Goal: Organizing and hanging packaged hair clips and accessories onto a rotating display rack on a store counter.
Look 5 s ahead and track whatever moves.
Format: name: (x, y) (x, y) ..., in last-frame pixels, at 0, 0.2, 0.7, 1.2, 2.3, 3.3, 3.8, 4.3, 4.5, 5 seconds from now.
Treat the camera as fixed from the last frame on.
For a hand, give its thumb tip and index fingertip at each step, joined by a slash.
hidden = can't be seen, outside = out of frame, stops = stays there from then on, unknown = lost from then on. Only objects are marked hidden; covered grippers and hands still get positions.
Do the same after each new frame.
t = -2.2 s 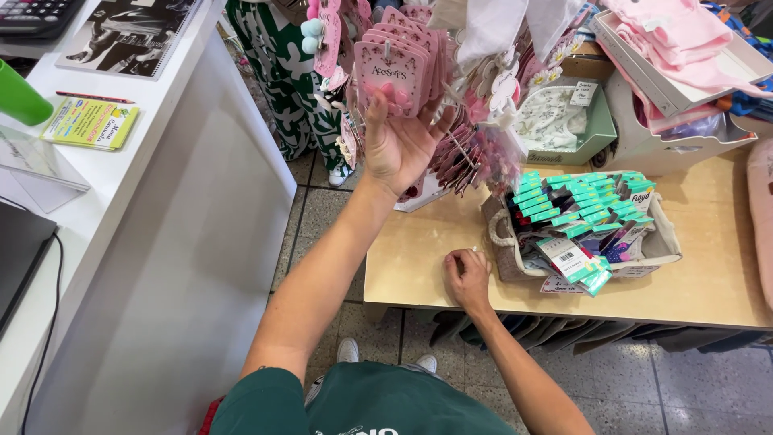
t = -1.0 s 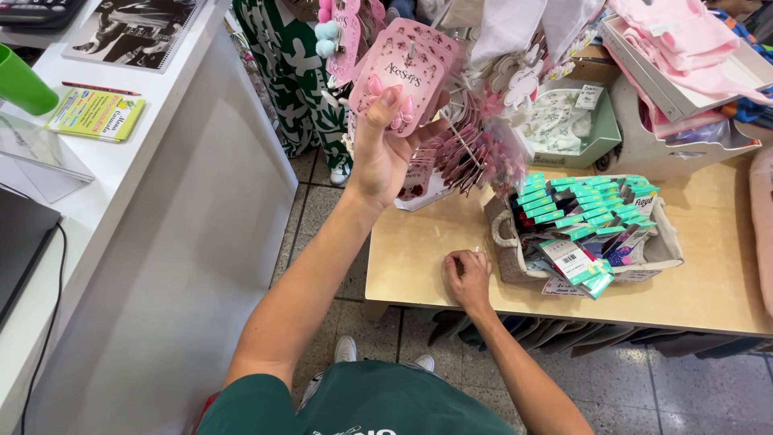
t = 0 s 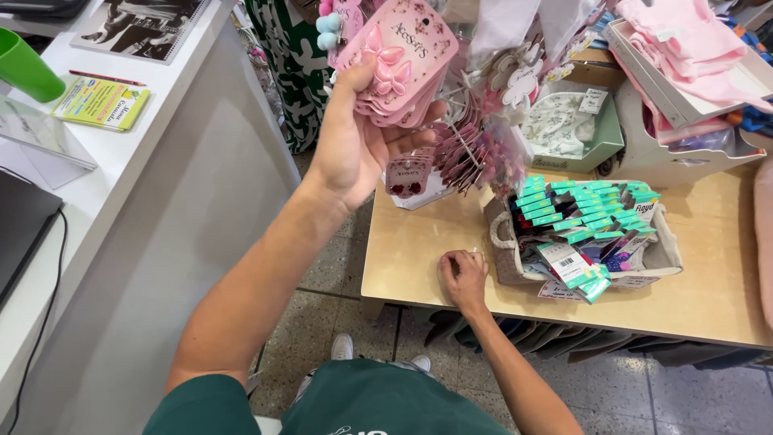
stack of pink hair clip cards: (396, 60) (398, 62) (398, 69) (410, 63) (382, 97) (424, 247) (425, 241) (426, 243) (418, 242) (415, 245)
left hand: (371, 65)/(424, 70) (373, 66)/(421, 70) (366, 75)/(404, 75) (380, 61)/(415, 53) (353, 99)/(394, 109) (427, 258)/(405, 232) (426, 253)/(402, 225) (421, 251)/(397, 225) (422, 260)/(401, 228) (416, 266)/(402, 235)
right hand: (443, 258)/(442, 260) (443, 259)/(441, 261) (459, 175)/(456, 161) (404, 75)/(432, 36) (435, 154)/(441, 87) (611, 342)/(594, 352) (592, 331)/(586, 339) (547, 358)/(540, 371) (522, 346)/(514, 363) (452, 266)/(462, 267)

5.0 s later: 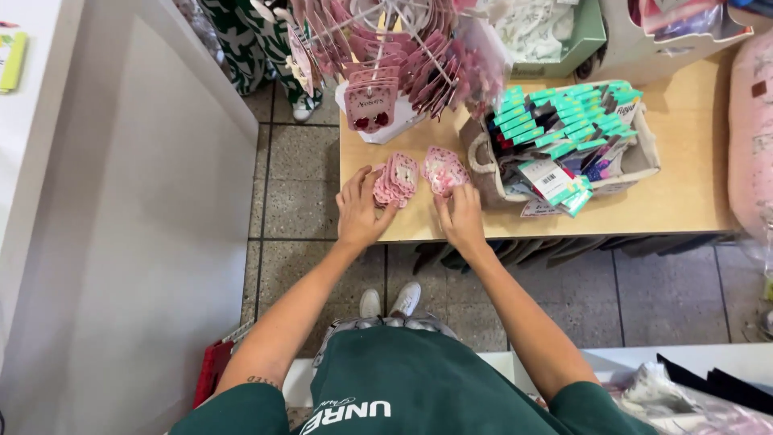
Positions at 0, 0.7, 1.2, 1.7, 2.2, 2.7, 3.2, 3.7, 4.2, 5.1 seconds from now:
pink card with pink bows: (444, 170) (444, 170) (444, 170) (444, 170) (444, 170) (444, 170) (444, 170) (444, 170) (436, 167) (425, 183)
right hand: (436, 196)/(446, 196) (436, 209)/(442, 211) (437, 210)/(443, 211) (437, 210)/(442, 210) (438, 211)/(443, 211) (438, 211)/(444, 212) (438, 210)/(444, 210) (436, 210)/(441, 211) (420, 185)/(432, 156) (412, 193)/(421, 165)

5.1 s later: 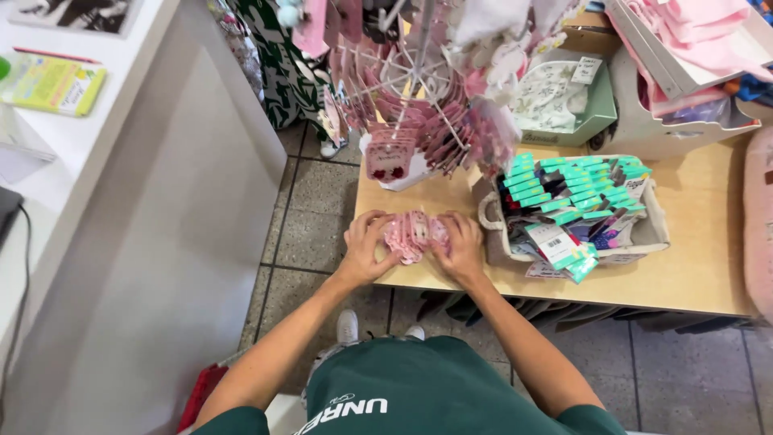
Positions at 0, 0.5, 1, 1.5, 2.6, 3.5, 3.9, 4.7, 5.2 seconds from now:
stack of pink hair clip cards: (408, 234) (407, 241) (407, 241) (411, 236) (409, 227) (405, 230) (402, 232) (413, 206) (413, 206)
pink card with pink bows: (438, 233) (441, 235) (442, 233) (441, 237) (441, 247) (440, 248) (439, 249) (444, 239) (449, 238)
pink card with white bows: hidden hidden hidden hidden hidden (364, 230) (365, 215) (451, 293) (437, 272)
pink card with white bows: hidden hidden hidden hidden (428, 205) (426, 212) (427, 214) (450, 208) (444, 192)
left hand: (405, 254)/(395, 215) (394, 118)/(378, 35) (423, 200)/(435, 163) (401, 244)/(393, 228) (408, 264)/(393, 220) (351, 237)/(348, 241) (347, 223)/(347, 226) (439, 265)/(433, 259) (453, 265)/(441, 235)
right hand: (426, 241)/(437, 216) (430, 239)/(444, 216) (427, 238)/(446, 213) (428, 242)/(441, 217) (420, 254)/(431, 225) (423, 254)/(430, 231) (423, 253)/(429, 232) (445, 248)/(453, 225) (474, 258)/(463, 236)

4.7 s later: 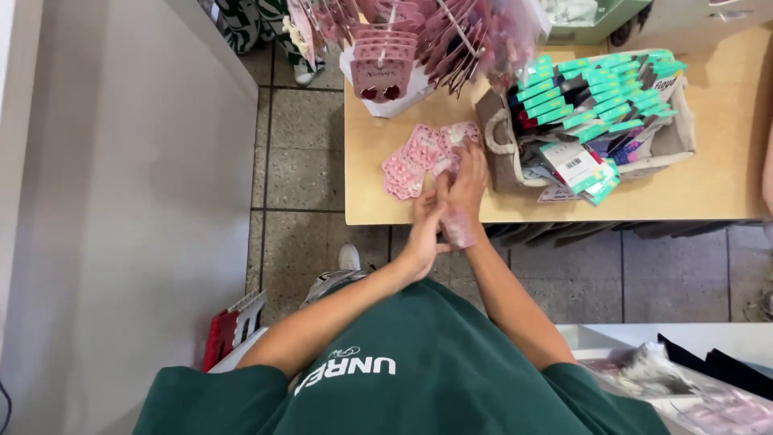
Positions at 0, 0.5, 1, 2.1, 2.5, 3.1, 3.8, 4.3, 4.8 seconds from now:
stack of pink hair clip cards: (411, 163) (411, 163) (411, 163) (411, 163) (411, 163) (411, 163) (411, 163) (411, 163) (430, 134)
pink card with white bows: (457, 226) (441, 206) (425, 185) (392, 189) (393, 200) (387, 199) (363, 170) (375, 163) (373, 163)
left hand: (442, 197)/(433, 191) (458, 197)/(443, 165) (419, 187)/(413, 154) (381, 166)/(366, 132) (391, 201)/(382, 189) (387, 219)/(383, 192) (370, 191)/(354, 167) (393, 189)/(391, 159) (409, 190)/(405, 171)
right hand: (445, 176)/(454, 150) (481, 187)/(468, 163) (438, 185)/(438, 176) (431, 180)/(444, 156) (464, 166)/(460, 153) (419, 193)/(420, 171) (451, 175)/(461, 155) (475, 177)/(470, 161) (445, 193)/(438, 200)

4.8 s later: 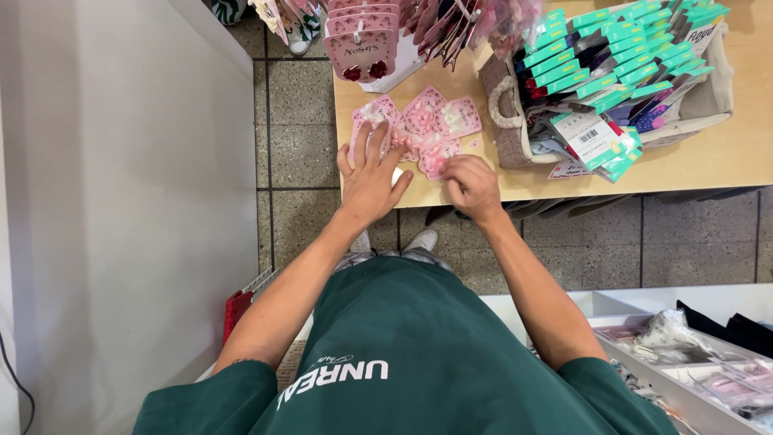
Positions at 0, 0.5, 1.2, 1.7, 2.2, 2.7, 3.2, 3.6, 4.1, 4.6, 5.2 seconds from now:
stack of pink hair clip cards: (419, 121) (426, 112) (378, 203) stops
pink card with pink bows: (440, 157) (442, 163) (445, 187) (454, 180) (456, 178) hidden hidden hidden hidden hidden (466, 166)
pink card with white bows: hidden hidden (429, 155) (425, 164) (432, 175) (434, 184) (439, 193) (390, 79) outside outside outside
left hand: (410, 172)/(404, 152) (423, 164)/(417, 134) (436, 189)/(433, 162) (416, 181)/(426, 168) (429, 185)/(433, 196) (430, 217)/(436, 202) (436, 211)/(437, 213) (342, 168)/(349, 161) outside (271, 1)/outside outside
right hand: (450, 172)/(442, 180) (469, 164)/(463, 161) (449, 159)/(461, 135) (443, 168)/(450, 157) (441, 173)/(441, 155) (446, 162)/(445, 151) (458, 157)/(452, 144) (445, 153)/(455, 124) (452, 150)/(456, 128) (456, 150)/(461, 126) (457, 187)/(465, 160)

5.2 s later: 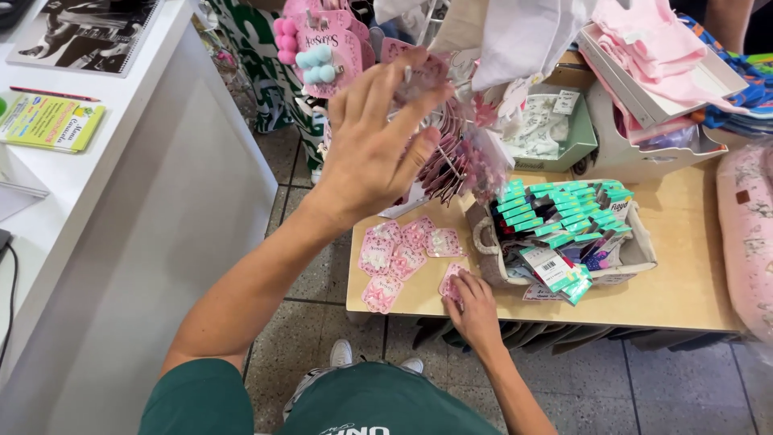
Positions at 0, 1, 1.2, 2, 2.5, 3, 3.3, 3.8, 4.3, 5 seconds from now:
pink card with pink bows: (453, 282) (459, 281) (457, 277) (415, 224) (398, 105) (405, 104) (405, 104) (390, 85) hidden hidden
left hand: (434, 132)/(444, 92) (433, 232)/(422, 218) (431, 283)/(431, 281) (413, 229)/(411, 195) (388, 98)/(381, 51) (368, 130)/(359, 77) (374, 152)/(374, 119) (432, 140)/(416, 85) (399, 244)/(395, 239) (389, 266)/(388, 248)
right hand: (445, 298)/(452, 276) (451, 295)/(454, 293) (458, 284)/(459, 282) (440, 273)/(443, 280) (444, 265)/(442, 284) (447, 266)/(445, 283) (449, 269)/(445, 280) (440, 273)/(442, 273) (445, 264)/(449, 257) (441, 305)/(441, 292)

